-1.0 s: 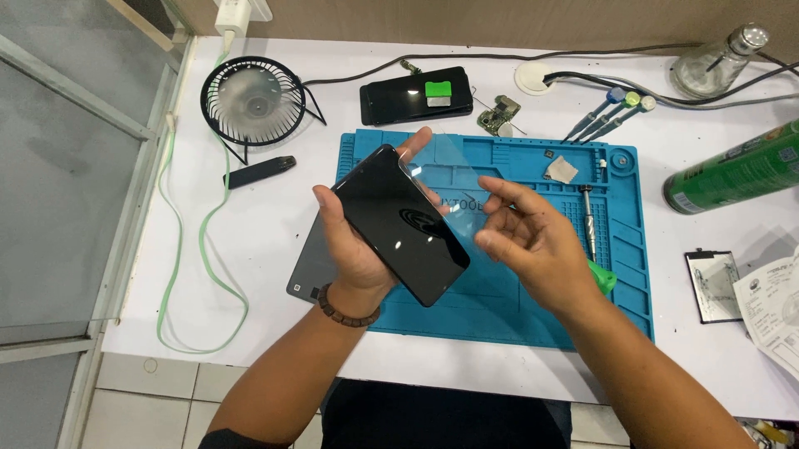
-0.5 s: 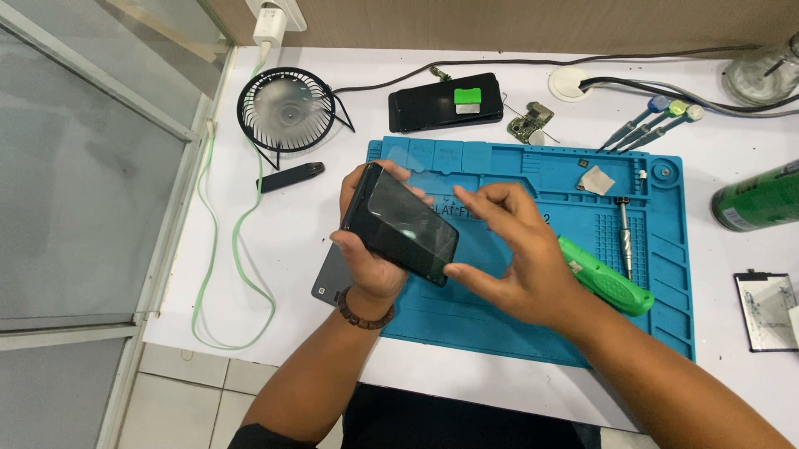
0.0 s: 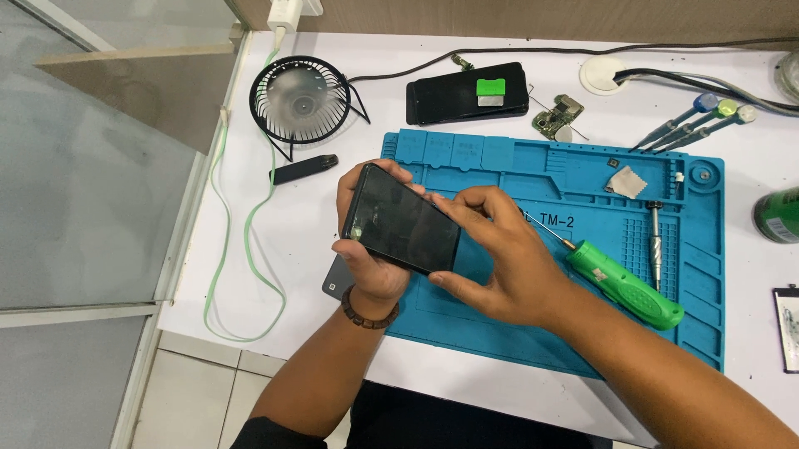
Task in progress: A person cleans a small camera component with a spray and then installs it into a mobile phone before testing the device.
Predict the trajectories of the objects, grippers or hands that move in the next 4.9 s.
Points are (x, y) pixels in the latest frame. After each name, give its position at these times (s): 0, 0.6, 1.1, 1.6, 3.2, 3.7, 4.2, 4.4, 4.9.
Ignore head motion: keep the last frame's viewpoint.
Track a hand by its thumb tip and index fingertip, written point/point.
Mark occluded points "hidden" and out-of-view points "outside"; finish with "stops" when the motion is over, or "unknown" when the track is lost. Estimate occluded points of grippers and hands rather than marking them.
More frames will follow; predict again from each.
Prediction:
black smartphone with open back: (401, 221) (402, 222) (402, 220) (403, 219) (433, 252) (461, 267) (482, 276) (480, 269) (486, 264)
left hand: (338, 251)/(381, 171) (341, 252)/(383, 174) (338, 249)/(383, 172) (336, 248)/(384, 172) (359, 206)/(467, 193) (395, 211)/(505, 208) (426, 222)/(511, 234) (425, 209)/(507, 215) (438, 206)/(518, 212)

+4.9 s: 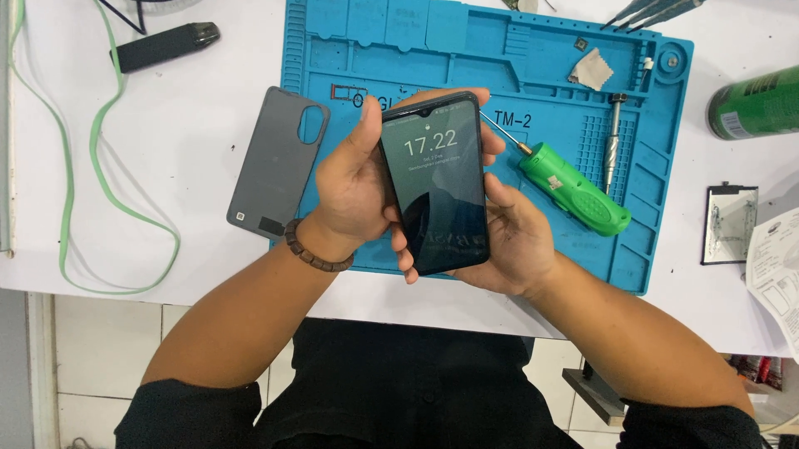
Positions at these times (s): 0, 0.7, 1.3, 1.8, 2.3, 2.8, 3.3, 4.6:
black smartphone with open back: (434, 183) (435, 182) (431, 215) (424, 210) (426, 211) (508, 180) (481, 209) (421, 216)
left hand: (369, 103)/(478, 110) (358, 100)/(473, 83) (240, 223)/(212, 176) (276, 219)/(240, 176) (284, 219)/(248, 175) (394, 272)/(391, 222) (410, 254)/(371, 150) (295, 211)/(230, 165)
right hand: (488, 175)/(390, 213) (493, 178)/(398, 202) (437, 258)/(462, 177) (424, 249)/(455, 175) (424, 249)/(457, 179) (551, 237)/(535, 161) (522, 254)/(509, 186) (418, 251)/(450, 187)

